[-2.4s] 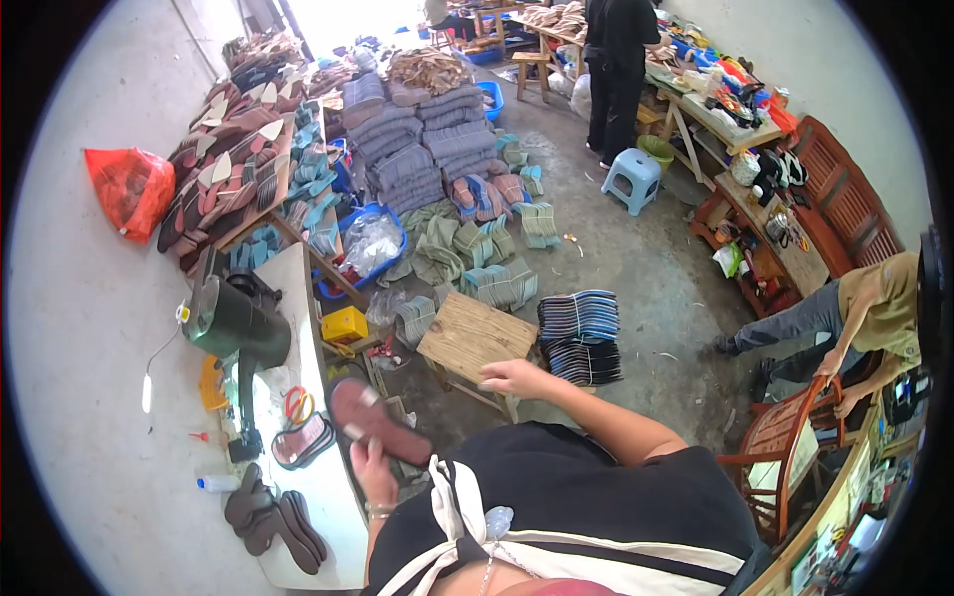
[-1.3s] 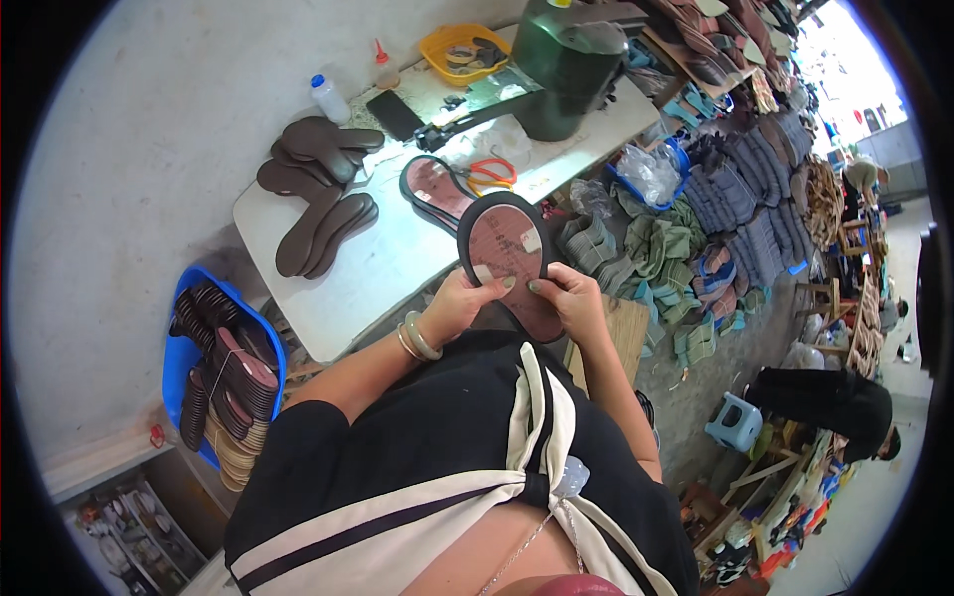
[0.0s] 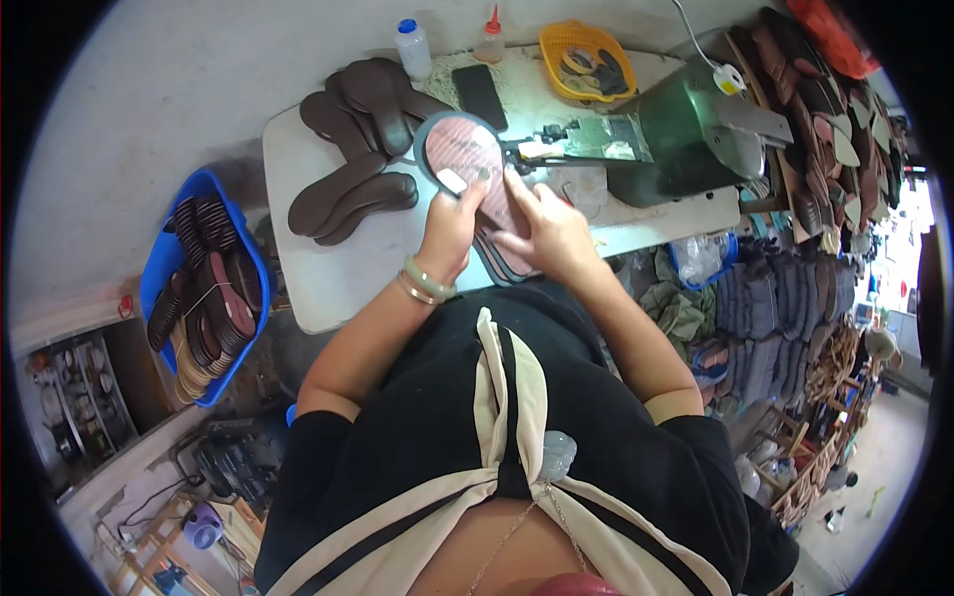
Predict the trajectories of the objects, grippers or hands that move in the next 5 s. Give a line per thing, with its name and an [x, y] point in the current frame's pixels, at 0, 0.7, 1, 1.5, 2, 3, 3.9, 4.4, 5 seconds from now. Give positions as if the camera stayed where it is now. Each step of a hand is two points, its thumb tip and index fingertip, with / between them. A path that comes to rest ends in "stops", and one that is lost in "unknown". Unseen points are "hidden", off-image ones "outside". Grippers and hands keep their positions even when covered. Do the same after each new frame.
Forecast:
brown insole with pink underside: [477, 176] [538, 103] [531, 89] [507, 85] [499, 119] [566, 185] [538, 151] [528, 134] [524, 129]
left hand: [482, 178]/[492, 172] [515, 139]/[511, 135] [506, 113]/[484, 105] [522, 138]/[518, 131] [521, 144]/[519, 135] [525, 146]/[503, 139] [502, 106]/[479, 114] [489, 97]/[459, 79] [514, 144]/[512, 130]
right hand: [499, 242]/[512, 174] [566, 183]/[566, 166] [548, 185]/[526, 196] [526, 160]/[510, 176] [537, 158]/[529, 178] [572, 199]/[555, 211] [559, 169]/[540, 175] [528, 192]/[509, 200] [532, 162]/[517, 179]

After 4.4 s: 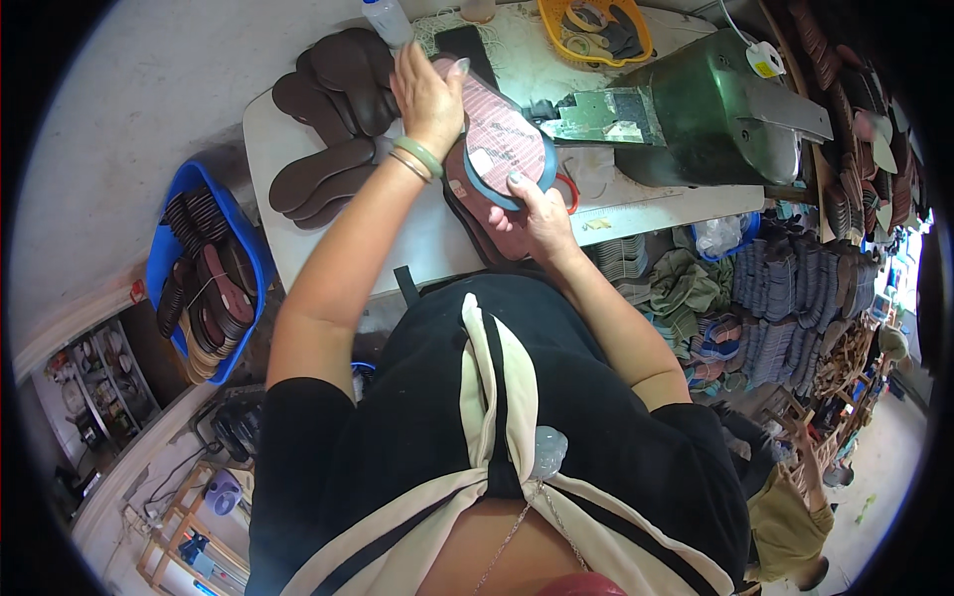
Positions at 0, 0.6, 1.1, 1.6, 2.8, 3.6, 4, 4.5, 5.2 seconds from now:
brown insole with pink underside: [492, 131] [481, 127] [474, 136] [478, 178] [467, 148] [316, 159] stops
brown insole with pink underside: [480, 213] [480, 213] [480, 213] [480, 213] [480, 213] [464, 184] [432, 212] [367, 190] [403, 196]
brown insole with pink underside: hidden hidden hidden hidden hidden hidden [449, 195] [421, 155] [421, 155]
left hand: [469, 66]/[434, 47] [499, 120]/[499, 101] [489, 123]/[474, 98] [497, 131]/[475, 109] [469, 114]/[416, 93] [458, 213]/[463, 212] [421, 191]/[430, 180] [339, 169]/[343, 152] [389, 175]/[387, 153]
right hand: [513, 178]/[493, 185] [520, 141]/[503, 160] [523, 133]/[508, 163] [530, 140]/[512, 162] [481, 188]/[488, 166] [490, 228]/[475, 199] [494, 200]/[490, 183] [464, 203]/[450, 206] [489, 212]/[483, 185]

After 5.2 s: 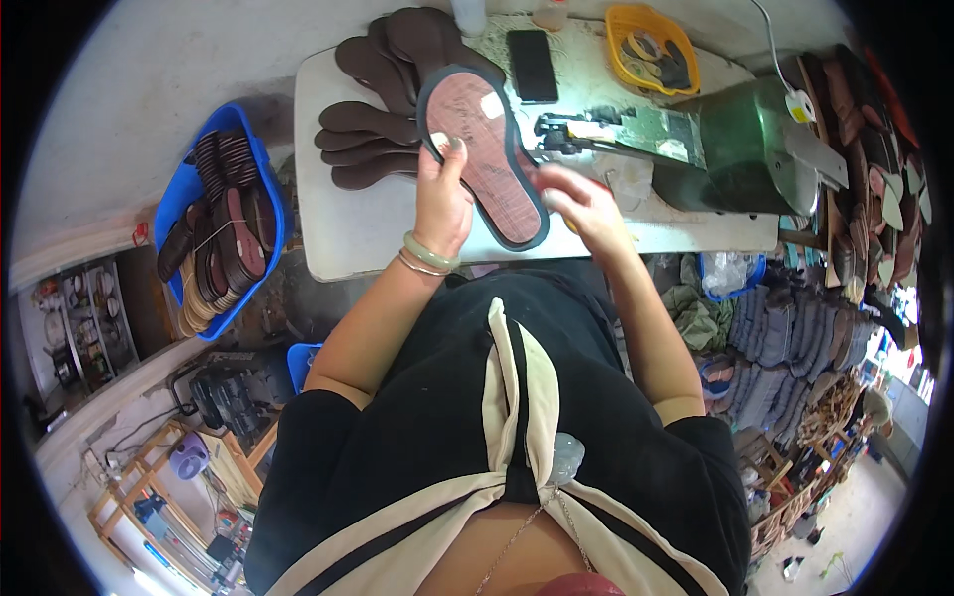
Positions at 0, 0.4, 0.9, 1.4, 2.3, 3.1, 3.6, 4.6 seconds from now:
brown insole with pink underside: [481, 155] [535, 164] [545, 127] [570, 118] [520, 95] [534, 183] [580, 174] [554, 117]
left hand: [456, 142]/[456, 123] [536, 170]/[543, 164] [547, 127]/[548, 122] [557, 100]/[552, 111] [569, 117]/[564, 102] [573, 123]/[555, 101] [570, 105]/[541, 94] [557, 131]/[569, 101]
right hand: [544, 197]/[539, 174] [550, 180]/[545, 164] [554, 191]/[576, 134] [602, 176]/[577, 184] [576, 135]/[558, 154] [580, 184]/[558, 196] [572, 232]/[550, 239] [568, 153]/[552, 165]

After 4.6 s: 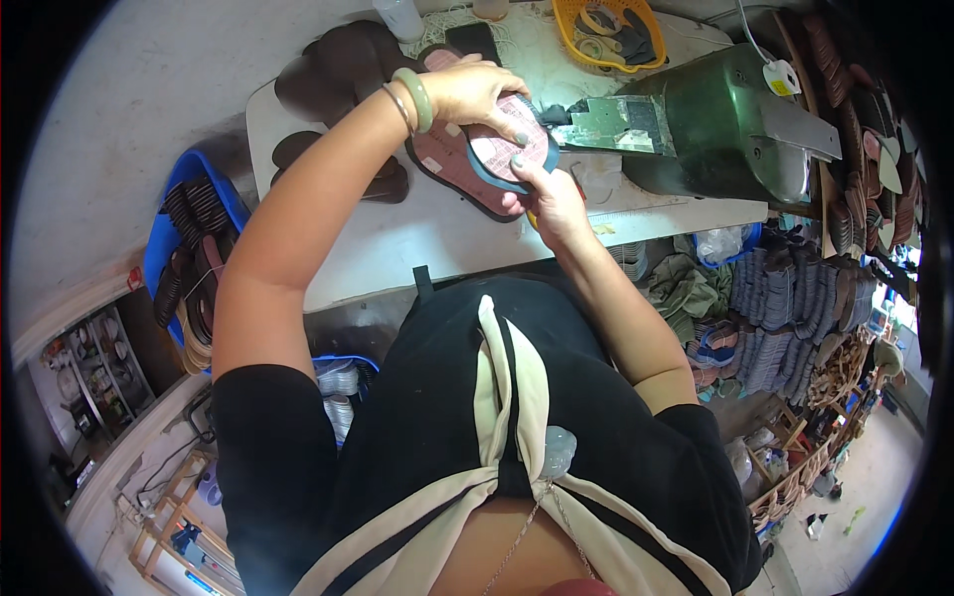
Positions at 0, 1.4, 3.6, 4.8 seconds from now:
brown insole with pink underside: [496, 127] [522, 179] [315, 149] [315, 149]
brown insole with pink underside: [459, 167] [459, 167] [458, 200] [515, 115]
left hand: [507, 137]/[518, 99] [522, 125]/[483, 98] [449, 205]/[461, 193] [535, 100]/[499, 43]
right hand: [519, 161]/[505, 176] [526, 205]/[511, 192] [477, 212]/[472, 198] [544, 166]/[523, 184]

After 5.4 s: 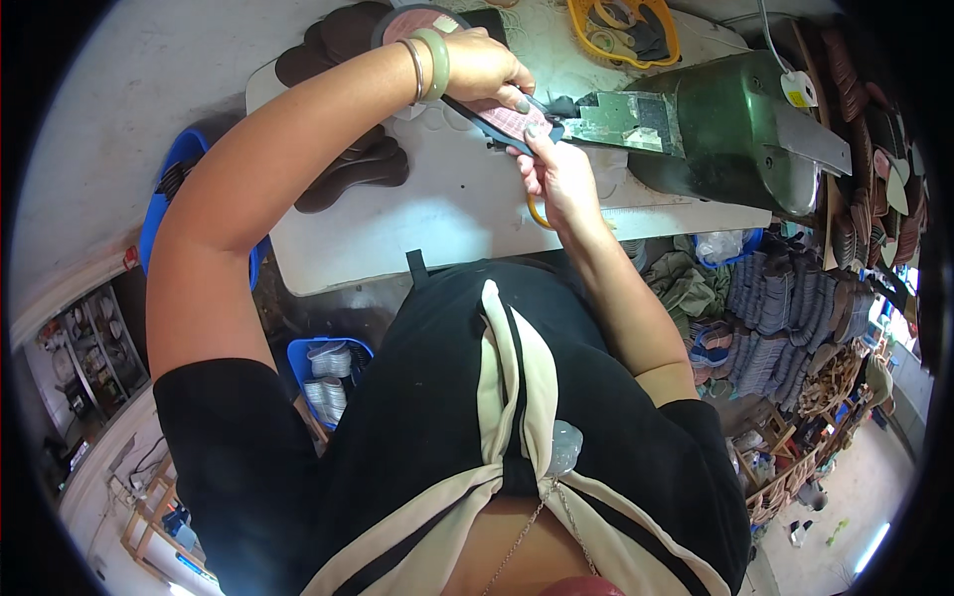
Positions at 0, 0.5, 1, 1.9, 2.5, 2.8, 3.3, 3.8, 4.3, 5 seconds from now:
brown insole with pink underside: [470, 86] [460, 138] [492, 194] [514, 126] [508, 119] [502, 120] [484, 121] [500, 173] [526, 161] [475, 156]
left hand: [521, 107]/[523, 91] [518, 111]/[518, 91] [524, 120]/[506, 94] [490, 52]/[461, 49] [498, 45]/[452, 19] [520, 122]/[530, 98] [507, 109]/[497, 83] [520, 122]/[494, 90] [525, 106]/[479, 76] [463, 112]/[442, 100]
right hand: [529, 131]/[512, 150] [549, 138]/[534, 152] [535, 217]/[509, 219] [522, 187]/[508, 196] [528, 173]/[515, 186] [535, 147]/[524, 161] [534, 135]/[526, 163] [544, 148]/[527, 168] [542, 192]/[527, 178] [494, 212]/[479, 179]

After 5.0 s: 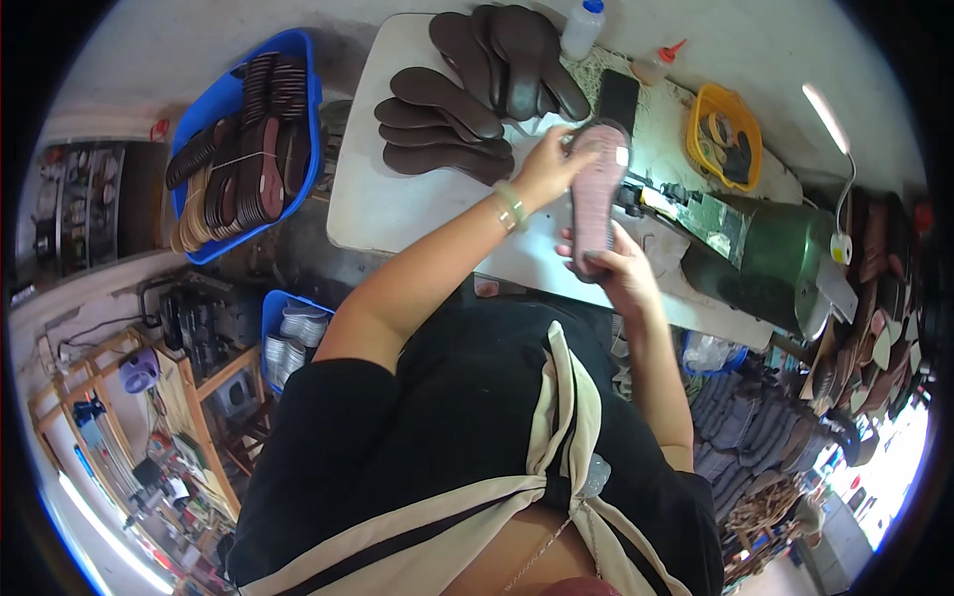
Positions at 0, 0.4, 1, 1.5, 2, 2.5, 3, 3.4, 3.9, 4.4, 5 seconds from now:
brown insole with pink underside: [595, 197] [443, 97] hidden hidden hidden hidden hidden hidden hidden hidden hidden
small stack of dark brown insoles: [443, 131] [443, 131] [427, 182] [430, 188] [430, 190] [448, 180] [480, 212] [497, 213] [395, 161] [370, 152] [370, 152]
loose pile of dark brown insoles: [507, 61] [507, 61] [507, 61] [507, 61] [507, 61] [507, 61] [507, 61] [507, 61] [507, 61] [514, 67] [483, 69]
left hand: [593, 155]/[572, 135] [427, 166]/[438, 179] [430, 174]/[386, 146] [432, 180]/[409, 167] [450, 185]/[392, 167] [429, 180]/[428, 157] [438, 196]/[430, 181] [528, 237]/[506, 172] [391, 140]/[390, 134] [394, 131]/[372, 96] [471, 47]/[447, 70]
right hand: [593, 251]/[583, 217] [457, 123]/[466, 91] [435, 215]/[450, 178] [443, 211]/[472, 168] [443, 219]/[461, 179] [464, 215]/[476, 162] [503, 237]/[500, 184] [478, 230]/[490, 167] [390, 171]/[412, 156] [549, 53]/[582, 65] [527, 43]/[553, 54]

